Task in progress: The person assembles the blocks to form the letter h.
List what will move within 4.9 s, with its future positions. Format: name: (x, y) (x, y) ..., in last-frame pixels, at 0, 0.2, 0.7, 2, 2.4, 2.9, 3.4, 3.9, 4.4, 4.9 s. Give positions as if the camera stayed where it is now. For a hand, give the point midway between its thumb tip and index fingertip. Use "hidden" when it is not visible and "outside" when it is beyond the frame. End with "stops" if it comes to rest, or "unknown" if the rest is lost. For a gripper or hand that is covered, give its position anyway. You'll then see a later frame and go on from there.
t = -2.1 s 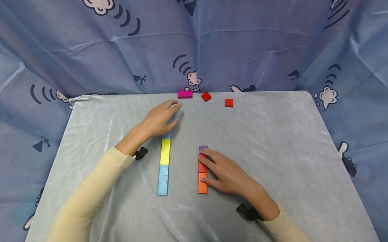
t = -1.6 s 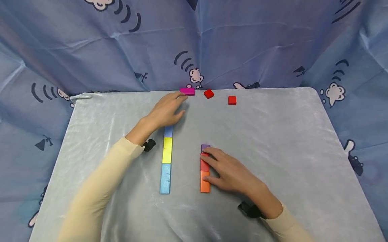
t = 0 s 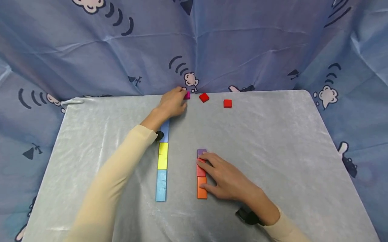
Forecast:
magenta rectangular block: (187, 95) (188, 98) (187, 104) (185, 131) (184, 140) (183, 143) (181, 143) (180, 143) (180, 143) (177, 143)
left hand: (194, 98) (193, 99) (193, 105) (194, 131) (192, 140) (192, 143) (189, 142) (188, 143) (188, 143) (191, 140)

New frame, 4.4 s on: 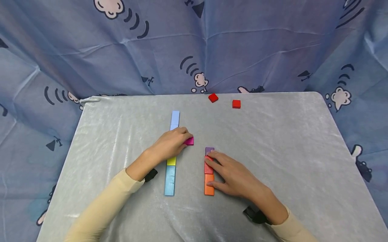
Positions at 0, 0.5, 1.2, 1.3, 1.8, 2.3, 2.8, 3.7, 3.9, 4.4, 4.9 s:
small red cube: (213, 97) (213, 97) (213, 97) (213, 97) (213, 97) hidden hidden (209, 111) (208, 113) (204, 122) (201, 131)
left hand: (197, 141) (199, 138) (206, 118) (207, 116) (217, 105) (220, 101) (219, 104) (214, 111) (214, 114) (212, 123) (210, 131)

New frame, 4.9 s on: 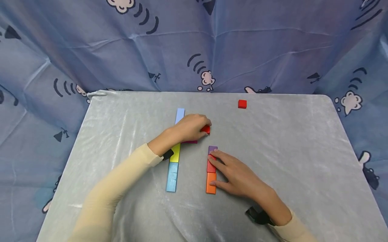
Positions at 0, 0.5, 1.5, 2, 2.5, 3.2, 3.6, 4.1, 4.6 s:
small red cube: (206, 130) (203, 137) stops
left hand: (215, 130) (213, 138) (211, 140) (210, 140) (211, 140) (218, 128) (230, 119) (242, 114) (252, 111)

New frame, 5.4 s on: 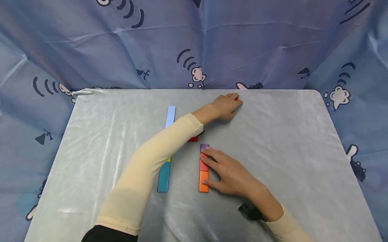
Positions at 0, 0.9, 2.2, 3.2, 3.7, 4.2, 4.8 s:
small red cube: (236, 99) hidden (210, 134) (205, 141) stops
left hand: (246, 108) (230, 111) (217, 134) (212, 140) stops

